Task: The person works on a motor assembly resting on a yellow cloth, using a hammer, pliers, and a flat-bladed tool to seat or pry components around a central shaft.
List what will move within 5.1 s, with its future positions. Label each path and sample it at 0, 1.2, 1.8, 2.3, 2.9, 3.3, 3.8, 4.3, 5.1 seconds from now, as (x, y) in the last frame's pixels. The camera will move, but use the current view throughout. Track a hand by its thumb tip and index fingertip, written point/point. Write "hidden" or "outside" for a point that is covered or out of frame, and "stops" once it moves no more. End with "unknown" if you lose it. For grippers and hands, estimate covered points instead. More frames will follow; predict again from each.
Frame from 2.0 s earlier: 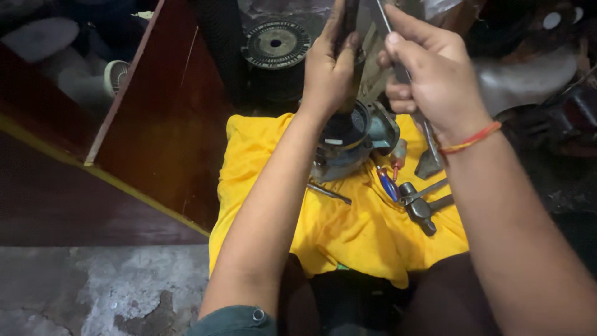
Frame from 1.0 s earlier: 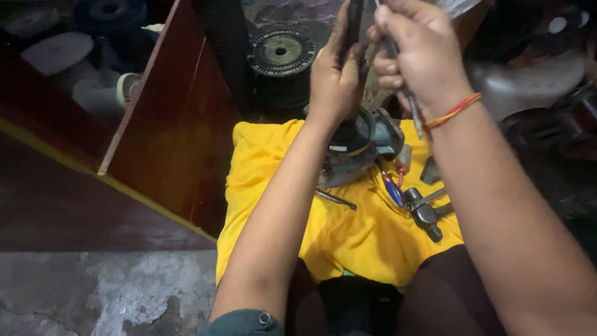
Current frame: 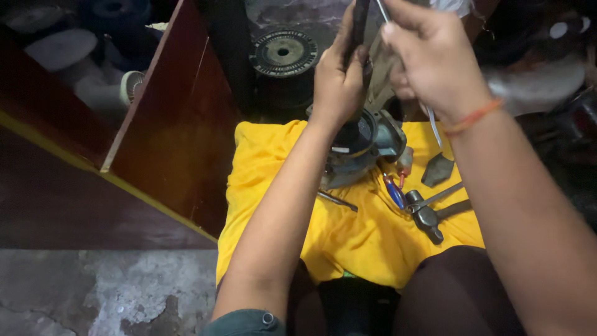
flat metal file: (401, 49) (395, 50) (397, 40) (394, 38) (335, 74) (420, 83) (399, 73) (352, 83) (367, 68)
left hand: (362, 52)/(352, 2) (362, 51)/(352, 6) (363, 46)/outside (364, 50)/outside (370, 52)/(356, 2) (364, 51)/(357, 8) (378, 31)/(376, 36) (342, 23)/(365, 35) (384, 40)/(366, 42)
right hand: (388, 34)/(378, 11) (384, 28)/(375, 14) (383, 14)/(378, 12) (384, 13)/(373, 3) (357, 77)/(345, 57) (445, 72)/(418, 52) (400, 88)/(399, 44) (383, 97)/(404, 55) (376, 108)/(368, 75)

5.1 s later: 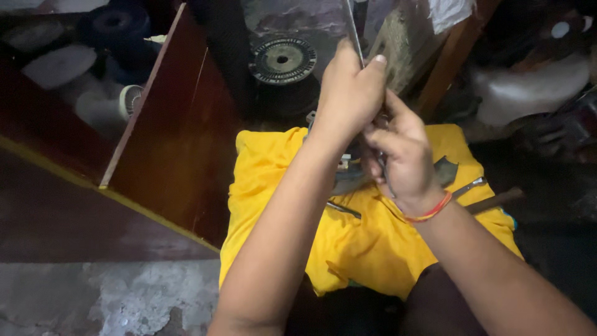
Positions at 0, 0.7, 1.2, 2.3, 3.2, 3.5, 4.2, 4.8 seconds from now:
flat metal file: (364, 79) (360, 77) (357, 63) (355, 77) (357, 94) (360, 96) (358, 76) (364, 85)
motor assembly with rotor shaft: (353, 149) (353, 149) (354, 147) (348, 146) (368, 141) (371, 141) (366, 135) (363, 140)
left hand: (380, 51)/(362, 53) (370, 42)/(364, 44) (370, 54)/(360, 56) (369, 57)/(365, 66) (372, 81)/(365, 80) (380, 79)/(379, 84) (380, 82)/(374, 76) (379, 78)/(371, 78)
right hand: (373, 120)/(365, 87) (376, 109)/(366, 132) (350, 76)/(352, 58) (343, 78)/(347, 63) (356, 69)/(357, 56) (349, 74)/(360, 53) (346, 77)/(359, 54) (356, 70)/(362, 53)

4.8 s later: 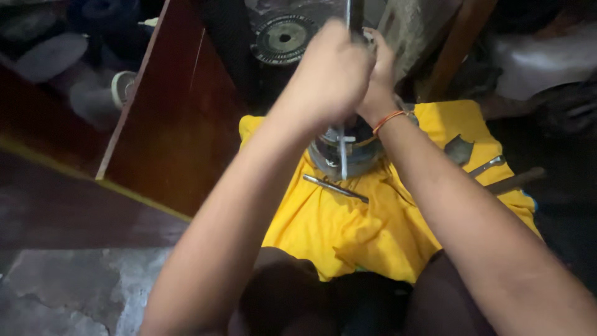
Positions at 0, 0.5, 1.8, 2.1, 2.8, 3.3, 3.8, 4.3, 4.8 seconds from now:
flat metal file: (346, 65) (336, 49) (259, 63) (324, 79) (417, 131) (400, 175) stops
dark sandpaper scrap: (458, 150) (458, 150) (458, 150) (458, 150) (458, 150) (441, 161) (432, 157) (313, 167) hidden
left hand: (362, 56)/(355, 57) (369, 37)/(364, 37) (276, 46)/(277, 51) (320, 45)/(328, 41) (356, 84)/(330, 38) (364, 83)/(336, 40) (360, 88)/(334, 43) (347, 61)/(338, 40) (333, 60)/(336, 40)
right hand: (345, 49)/(350, 30) (350, 46)/(352, 30) (367, 67)/(374, 20) (352, 92)/(347, 45) (417, 122)/(431, 133) (443, 156)/(448, 141) (436, 150)/(443, 138) (375, 139)/(363, 123) (379, 117)/(371, 109)

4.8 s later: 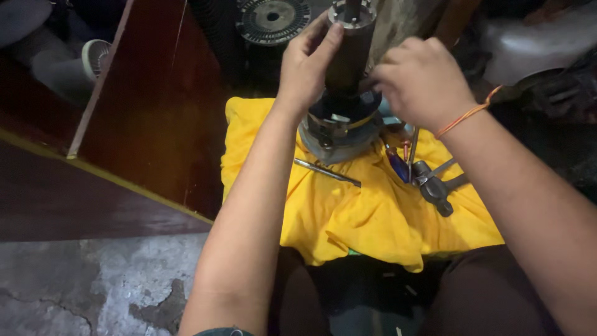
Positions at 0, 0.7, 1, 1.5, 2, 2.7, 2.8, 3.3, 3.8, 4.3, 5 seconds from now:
dark sandpaper scrap: (369, 86) (361, 107) (367, 102) (374, 102) (356, 111) (366, 106) (363, 111) (349, 113) (332, 108) (328, 116) (351, 116)
left hand: (336, 31)/(339, 11) (349, 117)/(328, 104) (332, 101)/(320, 96) (348, 82)/(328, 52) (354, 67)/(327, 26) stops
right hand: (380, 96)/(372, 88) (382, 109)/(368, 96) (385, 109)/(370, 101) (383, 115)/(373, 107) (368, 119)/(353, 111) (387, 118)/(357, 111) (381, 118)/(356, 112) (364, 121)/(349, 100) (345, 133)/(325, 110) (337, 128)/(336, 125) (358, 111)/(363, 114)

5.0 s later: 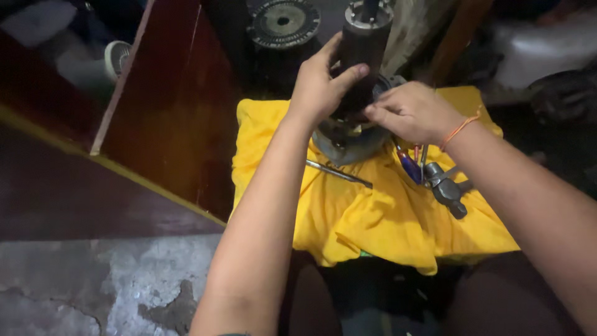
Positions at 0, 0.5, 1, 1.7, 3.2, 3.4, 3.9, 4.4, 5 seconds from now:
dark sandpaper scrap: (367, 112) (366, 105) (378, 101) (368, 106) (376, 106) (376, 103) (383, 79) (395, 76) (390, 75)
right hand: (370, 109)/(375, 112) (365, 106)/(370, 111) (386, 109)/(379, 101) (376, 117)/(372, 112) (389, 107)/(376, 104) (386, 111)/(374, 106) (396, 91)/(385, 81) (393, 80)/(403, 66) (392, 88)/(385, 70)

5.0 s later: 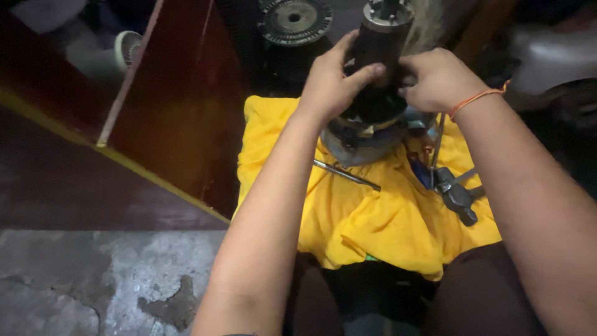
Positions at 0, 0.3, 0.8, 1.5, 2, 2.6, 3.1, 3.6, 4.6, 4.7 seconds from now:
dark sandpaper scrap: (403, 77) (399, 78) (389, 96) hidden hidden hidden hidden hidden hidden hidden
left hand: (380, 70)/(355, 29) (379, 68)/(353, 28) (380, 67)/(356, 28) (395, 69)/(356, 31) (403, 52)/(369, 31) stops
right hand: (404, 90)/(398, 71) (402, 93)/(392, 71) (388, 122)/(392, 96) (370, 127)/(391, 96) (385, 132)/(401, 118) (382, 129)/(395, 103) (383, 130)/(408, 106) (397, 134)/(395, 91) (409, 117)/(397, 105) (406, 117)/(400, 111)

